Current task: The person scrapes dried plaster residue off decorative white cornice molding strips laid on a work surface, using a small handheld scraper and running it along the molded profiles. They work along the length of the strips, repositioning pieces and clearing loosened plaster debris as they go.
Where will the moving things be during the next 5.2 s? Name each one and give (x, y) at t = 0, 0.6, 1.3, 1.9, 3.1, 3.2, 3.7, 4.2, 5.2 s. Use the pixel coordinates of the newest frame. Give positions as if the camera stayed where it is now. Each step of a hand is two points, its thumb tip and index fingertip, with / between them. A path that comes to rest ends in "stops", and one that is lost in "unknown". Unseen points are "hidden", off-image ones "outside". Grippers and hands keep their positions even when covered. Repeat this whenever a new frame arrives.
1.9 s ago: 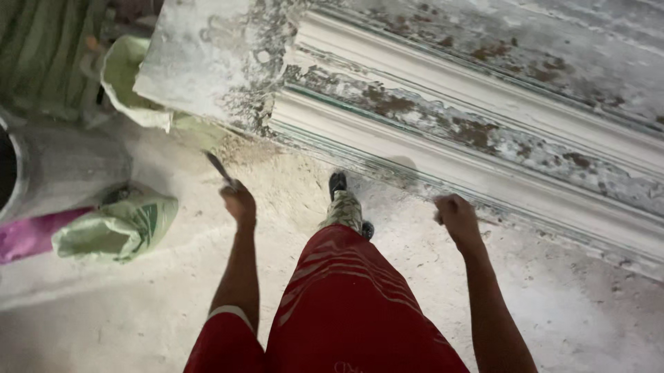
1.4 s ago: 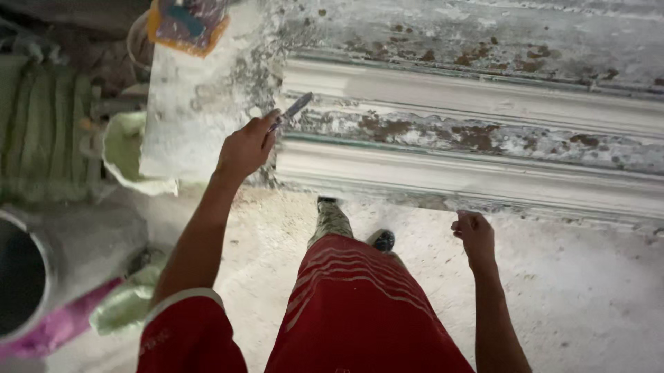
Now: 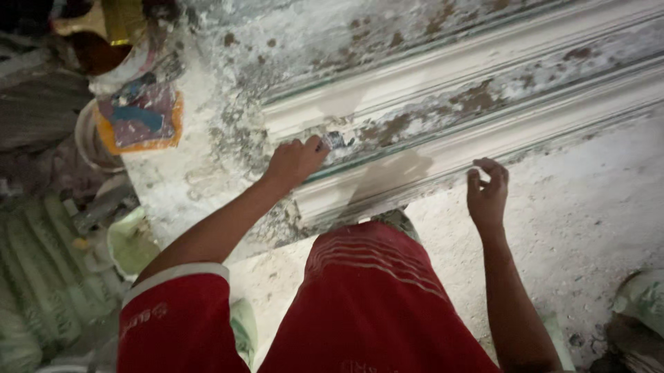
small metal scraper with purple handle: (330, 142) (312, 164) (312, 159) (279, 160) (150, 218) (158, 219) (168, 238) (302, 147) (331, 132)
left hand: (313, 156)/(311, 148) (303, 175)/(306, 161) (298, 174)/(294, 166) (265, 174)/(277, 166) (139, 220)/(155, 220) (170, 218)/(176, 218) (192, 245)/(183, 247) (285, 166)/(286, 147) (320, 151)/(327, 143)
right hand: (473, 173)/(477, 164) (475, 170)/(479, 163) (459, 144)/(460, 134) (464, 156)/(466, 147) (329, 154)/(323, 146) (332, 151)/(327, 143) (350, 157)/(348, 146) (443, 167)/(440, 169) (464, 177)/(462, 175)

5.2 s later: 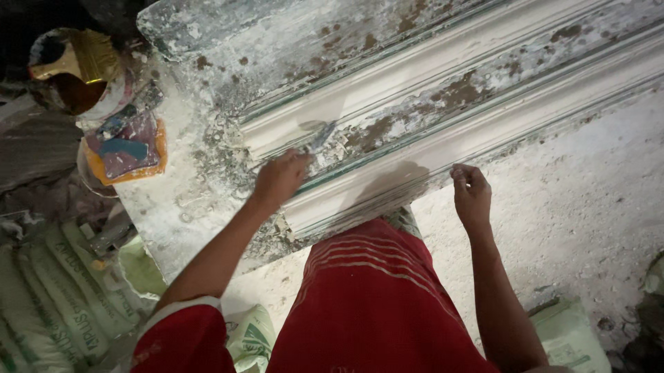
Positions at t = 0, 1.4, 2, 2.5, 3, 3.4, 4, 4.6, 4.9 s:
small metal scraper with purple handle: (317, 140) (429, 91) (467, 71) (485, 60) (622, 7) (405, 114) (307, 130) (324, 127) (317, 131)
left hand: (308, 161)/(315, 151) (416, 116)/(417, 115) (458, 92)/(459, 86) (472, 87)/(476, 77) (629, 28)/(621, 30) (395, 144)/(398, 116) (290, 149)/(293, 134) (306, 138)/(310, 132) (301, 144)/(306, 135)
right hand: (457, 171)/(456, 169) (467, 159)/(467, 152) (522, 150)/(518, 149) (591, 126)/(586, 119) (614, 137)/(605, 127) (535, 128)/(533, 122) (455, 95)/(464, 75) (469, 89)/(486, 71) (472, 92)/(487, 74)

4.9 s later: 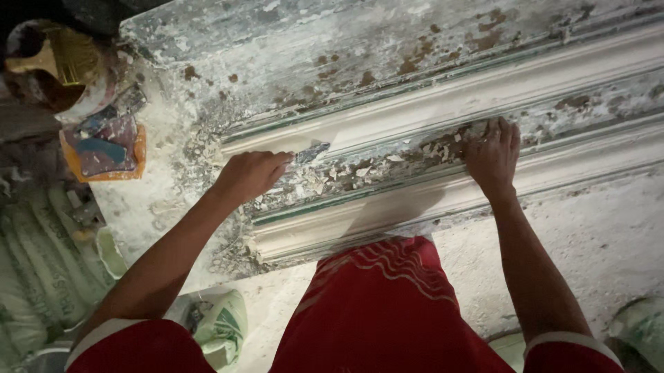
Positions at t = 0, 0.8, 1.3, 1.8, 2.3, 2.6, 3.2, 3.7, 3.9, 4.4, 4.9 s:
small metal scraper with purple handle: (306, 154) (335, 148) (369, 136) (478, 99) (466, 106) (541, 88) (628, 57) (403, 127) (390, 137) (594, 80) (632, 72)
left hand: (287, 167)/(294, 157) (311, 161)/(322, 149) (345, 149)/(356, 138) (458, 112)/(455, 110) (449, 110)/(445, 111) (523, 93)/(518, 94) (604, 66)/(602, 63) (369, 149)/(382, 129) (353, 161)/(375, 138) (558, 104)/(570, 85) (603, 85)/(608, 75)
right hand: (474, 136)/(493, 119) (476, 142)/(483, 127) (475, 138)/(482, 125) (473, 136)/(484, 119) (473, 139)/(476, 123) (482, 139)/(485, 127) (607, 103)/(621, 94) (600, 100)/(624, 73) (603, 100)/(625, 77) (619, 105)/(644, 80) outside

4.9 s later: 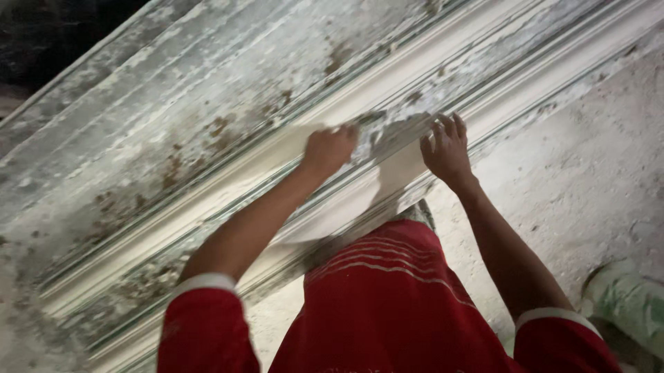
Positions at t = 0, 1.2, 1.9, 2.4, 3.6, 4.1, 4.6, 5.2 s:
small metal scraper with purple handle: (365, 120) (458, 61) (307, 142) (362, 106) (414, 100) (453, 74) (542, 13) (483, 57)
left hand: (349, 137)/(351, 127) (452, 88)/(455, 82) (295, 155)/(300, 144) (344, 119)/(347, 115) (409, 116)/(410, 104) (447, 92)/(449, 88) (545, 30)/(535, 29) (484, 67)/(474, 75)
right hand: (419, 132)/(429, 115) (477, 71)/(480, 55) (493, 66)/(493, 45) (490, 71)/(490, 62) (532, 44)/(535, 26) (582, 13)/outside (571, 40)/(575, 23) (566, 58)/(565, 42)

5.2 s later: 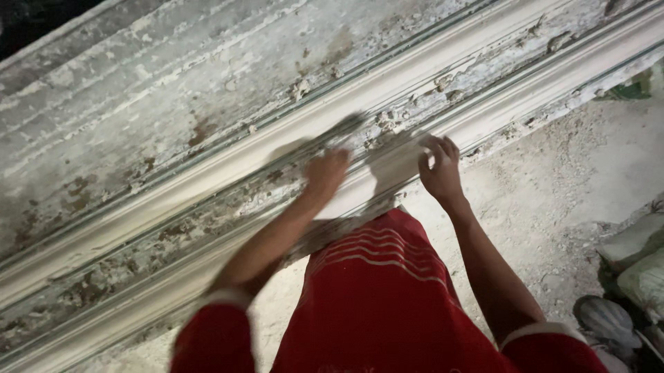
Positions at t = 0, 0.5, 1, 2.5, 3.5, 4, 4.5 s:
small metal scraper with purple handle: (354, 139) (340, 137) (425, 94) (317, 134) (400, 95) (437, 76) (438, 74)
left hand: (352, 149)/(349, 152) (326, 160)/(332, 151) (416, 119)/(418, 111) (301, 153)/(305, 142) (374, 110)/(383, 95) (411, 90)/(418, 82) (429, 84)/(431, 83)
right hand: (422, 151)/(420, 137) (462, 139)/(463, 127) (496, 107)/(502, 90) (488, 80)/(498, 61) (490, 74)/(502, 56) (498, 80)/(502, 63) (498, 75)/(502, 60)

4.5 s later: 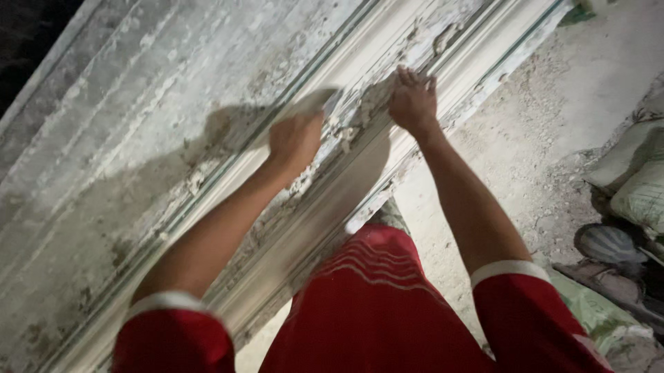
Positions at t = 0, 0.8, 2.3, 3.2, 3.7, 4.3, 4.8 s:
small metal scraper with purple handle: (330, 105) (351, 83) (427, 5) outside outside outside outside
left hand: (324, 118)/(327, 115) (340, 112)/(341, 91) (424, 34)/(421, 11) outside outside outside outside
right hand: (390, 86)/(393, 65) (385, 93)/(390, 64) outside outside (562, 1)/outside (555, 12)/(557, 14) (556, 14)/(559, 17)

